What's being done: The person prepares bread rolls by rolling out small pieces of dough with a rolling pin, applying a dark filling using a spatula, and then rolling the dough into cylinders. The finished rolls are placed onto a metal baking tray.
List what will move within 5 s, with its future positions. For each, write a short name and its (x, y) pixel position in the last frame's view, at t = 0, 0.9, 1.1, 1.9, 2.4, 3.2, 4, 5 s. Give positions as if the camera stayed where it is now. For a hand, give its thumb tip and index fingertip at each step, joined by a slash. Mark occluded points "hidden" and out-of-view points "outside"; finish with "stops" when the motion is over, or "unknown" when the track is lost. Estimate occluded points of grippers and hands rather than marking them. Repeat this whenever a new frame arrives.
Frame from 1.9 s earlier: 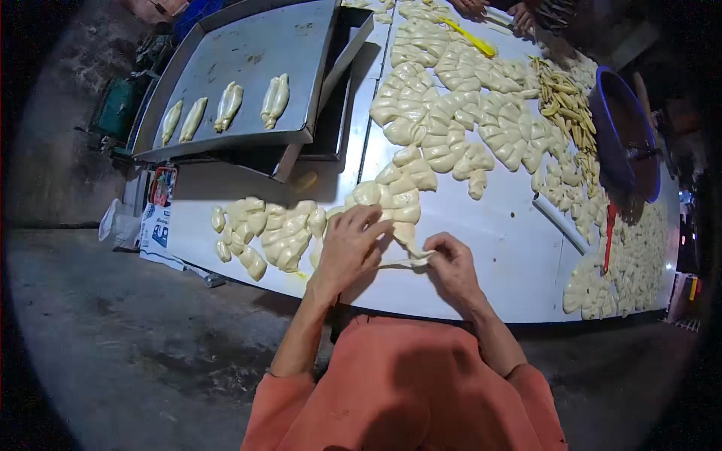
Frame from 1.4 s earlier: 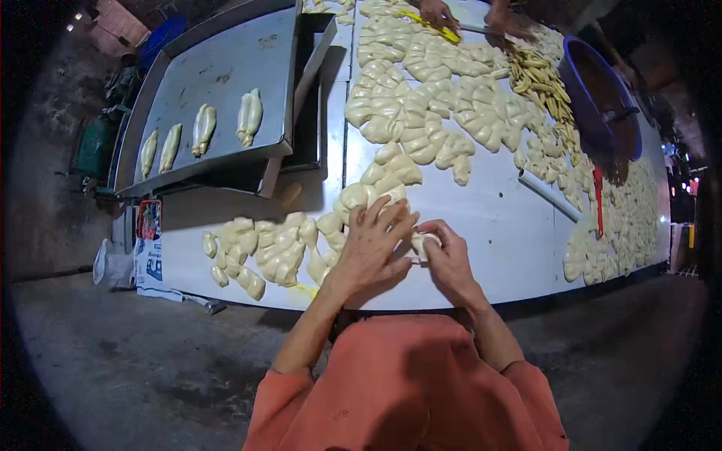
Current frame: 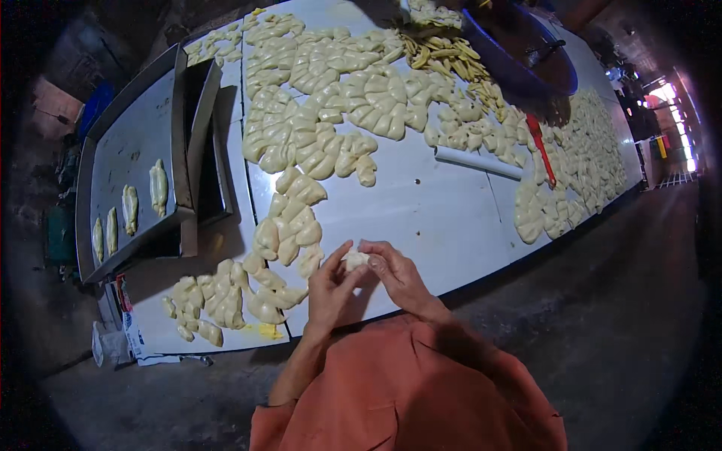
white rolling pin: (478, 162) (478, 162) (478, 162) (478, 162) (478, 162) (389, 243) (387, 224) (388, 237)
small dough piece: (355, 262) (368, 257) (375, 253) (393, 237) (393, 237) (388, 227) stops
left hand: (365, 270)/(354, 248) (363, 271)/(348, 252) (367, 265)/(360, 254) (400, 271)/(387, 241) (407, 284)/(391, 244) (384, 263)/(357, 235) (370, 213)/(356, 175) (369, 231)/(346, 206)
right hand: (375, 258)/(371, 244) (540, 93)/(553, 87) (506, 115)/(515, 104) (393, 256)/(390, 227) (438, 222)/(439, 195) (409, 245)/(399, 216) (402, 225)/(399, 201) (401, 221)/(397, 189)

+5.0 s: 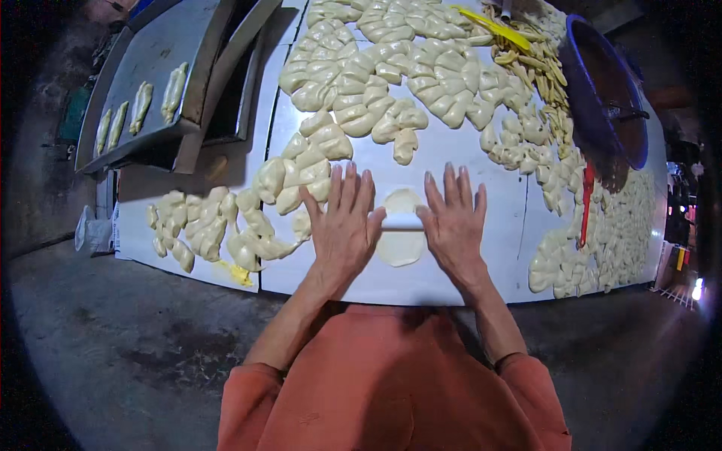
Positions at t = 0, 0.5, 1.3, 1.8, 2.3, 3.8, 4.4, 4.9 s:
white rolling pin: (399, 222) (397, 180) (491, 180) (491, 180) (491, 180) (466, 238) (467, 191) (465, 242)
small dough piece: (404, 147) (404, 147) (404, 147) (474, 193) (476, 223) stops
left hand: (381, 208)/(367, 173) (379, 132)/(369, 95) (391, 204)/(380, 169) (391, 173)/(393, 145) (444, 237)/(454, 212) (455, 255)/(454, 215) (461, 161)/(453, 116) (460, 225)/(465, 187)
right hand: (420, 211)/(429, 176) (423, 201)/(422, 168) (406, 171)/(422, 149) (460, 202)/(462, 189) (473, 230)/(476, 218) (479, 246)/(485, 216) (477, 204)/(488, 173) (481, 241)/(487, 210)

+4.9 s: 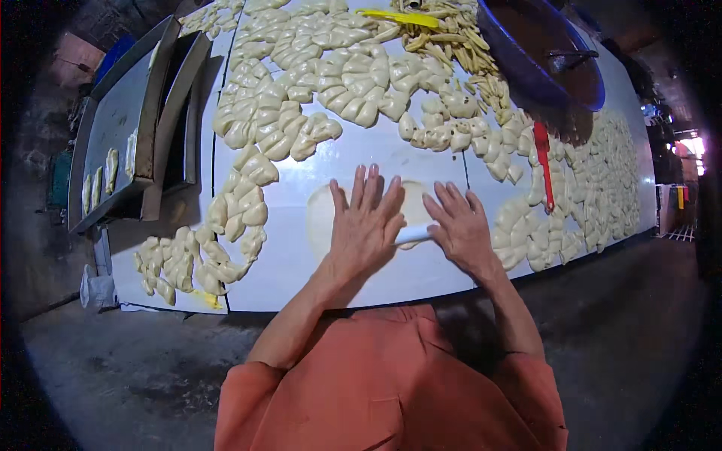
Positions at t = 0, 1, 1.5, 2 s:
white rolling pin: (410, 235) (407, 179) (457, 181) (456, 177)
left hand: (400, 219)/(395, 180) (377, 163)/(358, 125) (412, 222)/(397, 177) (408, 233)/(395, 184)
right hand: (429, 230)/(428, 198) (433, 201)/(432, 176) (399, 220)/(412, 177) (448, 190)/(453, 172)

